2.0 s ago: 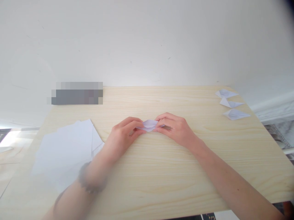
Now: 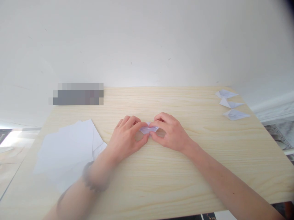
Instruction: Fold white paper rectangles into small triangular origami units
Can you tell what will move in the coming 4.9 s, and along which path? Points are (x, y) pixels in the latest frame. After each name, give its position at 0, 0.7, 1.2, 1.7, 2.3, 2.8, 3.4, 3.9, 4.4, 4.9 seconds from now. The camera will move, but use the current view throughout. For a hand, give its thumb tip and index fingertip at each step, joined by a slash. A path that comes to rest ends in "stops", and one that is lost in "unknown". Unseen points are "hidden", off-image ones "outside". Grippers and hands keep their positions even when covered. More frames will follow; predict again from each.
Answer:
white origami paper boat: (149, 130) (149, 130) (147, 123) (148, 122) (149, 121) (154, 117) (204, 126) (243, 127) (245, 130) (245, 130)
left hand: (147, 134)/(148, 127) (146, 134)/(147, 127) (143, 128)/(143, 118) (138, 124)/(142, 122) (141, 125)/(140, 120) (144, 127)/(145, 117) (157, 139)/(155, 120) (156, 138)/(155, 120) (154, 139)/(154, 122) (96, 154)/(90, 132)
right hand: (153, 132)/(149, 126) (152, 133)/(149, 128) (155, 128)/(154, 122) (161, 120)/(156, 118) (161, 118)/(158, 119) (167, 114)/(163, 114) (219, 124)/(214, 125) (264, 125)/(255, 124) (199, 138)/(195, 132) (156, 126)/(152, 120)

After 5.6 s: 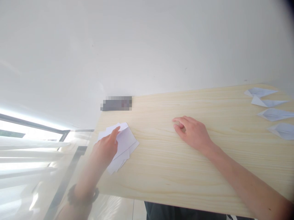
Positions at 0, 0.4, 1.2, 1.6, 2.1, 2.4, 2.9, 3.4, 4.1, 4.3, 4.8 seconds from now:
white paper sheet: (117, 139) (125, 129) (166, 118) (171, 118) (175, 121) (173, 125) (176, 125) (174, 126) stops
left hand: (113, 140)/(119, 129) (123, 136)/(132, 127) (165, 121)/(155, 109) (165, 121)/(167, 111) (168, 119)/(167, 117) (165, 115)/(168, 117) (169, 119)/(169, 118) (169, 118)/(168, 119) stops
right hand: (177, 125)/(173, 122) (178, 125)/(174, 122) (180, 118)/(180, 109) (178, 121)/(180, 108) (183, 118)/(180, 114) (184, 123)/(177, 120) (195, 114)/(181, 106) (182, 120)/(178, 118) stops

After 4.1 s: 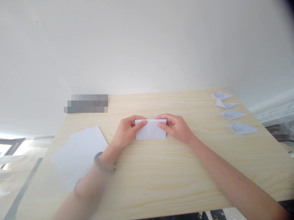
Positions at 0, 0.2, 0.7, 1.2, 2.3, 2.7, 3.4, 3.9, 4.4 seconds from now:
white paper sheet: (151, 130) (151, 129) (150, 129) (154, 139) (151, 139) (141, 127) (155, 137) (167, 129) (156, 135)
left hand: (147, 122)/(146, 121) (147, 122)/(146, 121) (146, 121)/(146, 121) (151, 127)/(150, 129) (150, 126)/(148, 128) (138, 117)/(136, 119) (151, 128)/(151, 129) (142, 123)/(144, 125) (150, 126)/(148, 129)
right hand: (159, 125)/(156, 121) (159, 125)/(155, 121) (159, 125)/(155, 121) (156, 128)/(155, 130) (159, 130)/(160, 133) (166, 124)/(165, 127) (159, 129)/(157, 132) (167, 122)/(167, 126) (159, 125)/(160, 128)

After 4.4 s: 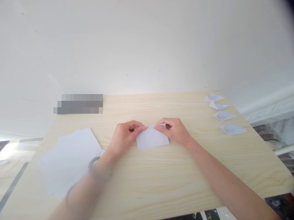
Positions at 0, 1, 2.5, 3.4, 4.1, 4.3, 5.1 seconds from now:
white paper sheet: (153, 137) (151, 143) (148, 136) (149, 130) stops
left hand: (146, 128)/(145, 130) (147, 132)/(149, 135) (143, 128)/(143, 134) (141, 131)/(149, 126) (142, 132)/(146, 122) stops
right hand: (156, 127)/(156, 130) (154, 131)/(154, 134) (162, 124)/(158, 127) (157, 124)/(153, 122) (157, 129)/(149, 126) stops

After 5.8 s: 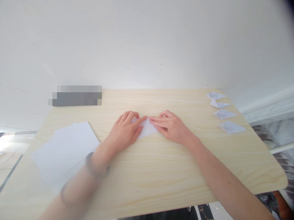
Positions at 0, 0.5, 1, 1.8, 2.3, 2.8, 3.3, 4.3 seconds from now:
white paper sheet: (147, 126) (147, 127) (147, 127) (149, 126) (147, 128) (146, 134) (152, 133) (144, 132)
left hand: (141, 127)/(148, 118) (141, 127)/(146, 118) (145, 125)/(147, 119) (149, 124)/(145, 120) (148, 124)/(147, 120) (148, 124)/(147, 125) (144, 125)/(146, 128) (143, 122)/(143, 127)
right hand: (158, 125)/(148, 122) (158, 124)/(151, 124) (159, 124)/(151, 125) (160, 121)/(156, 126) (156, 122)/(151, 118) (153, 125)/(150, 127) (161, 124)/(161, 128) (165, 125)/(165, 130)

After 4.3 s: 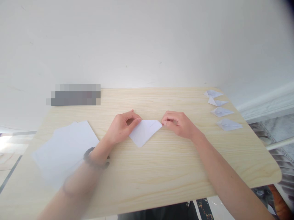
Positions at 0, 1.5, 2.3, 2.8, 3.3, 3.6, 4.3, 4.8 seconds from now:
white paper sheet: (143, 131) (143, 132) (149, 134) (152, 135) (147, 115) (150, 113) stops
left hand: (142, 121)/(142, 126) (142, 123)/(143, 128) (142, 124)/(146, 123) (145, 131)/(149, 132) (140, 123)/(143, 119) (145, 128)/(150, 117) (148, 132)/(150, 118) (148, 132)/(153, 121)
right hand: (164, 123)/(164, 128) (163, 125)/(164, 130) (161, 124)/(164, 130) (157, 121)/(157, 121) (153, 128)/(150, 125) (158, 117)/(157, 121) (159, 118)/(157, 120) (156, 115)/(159, 116)

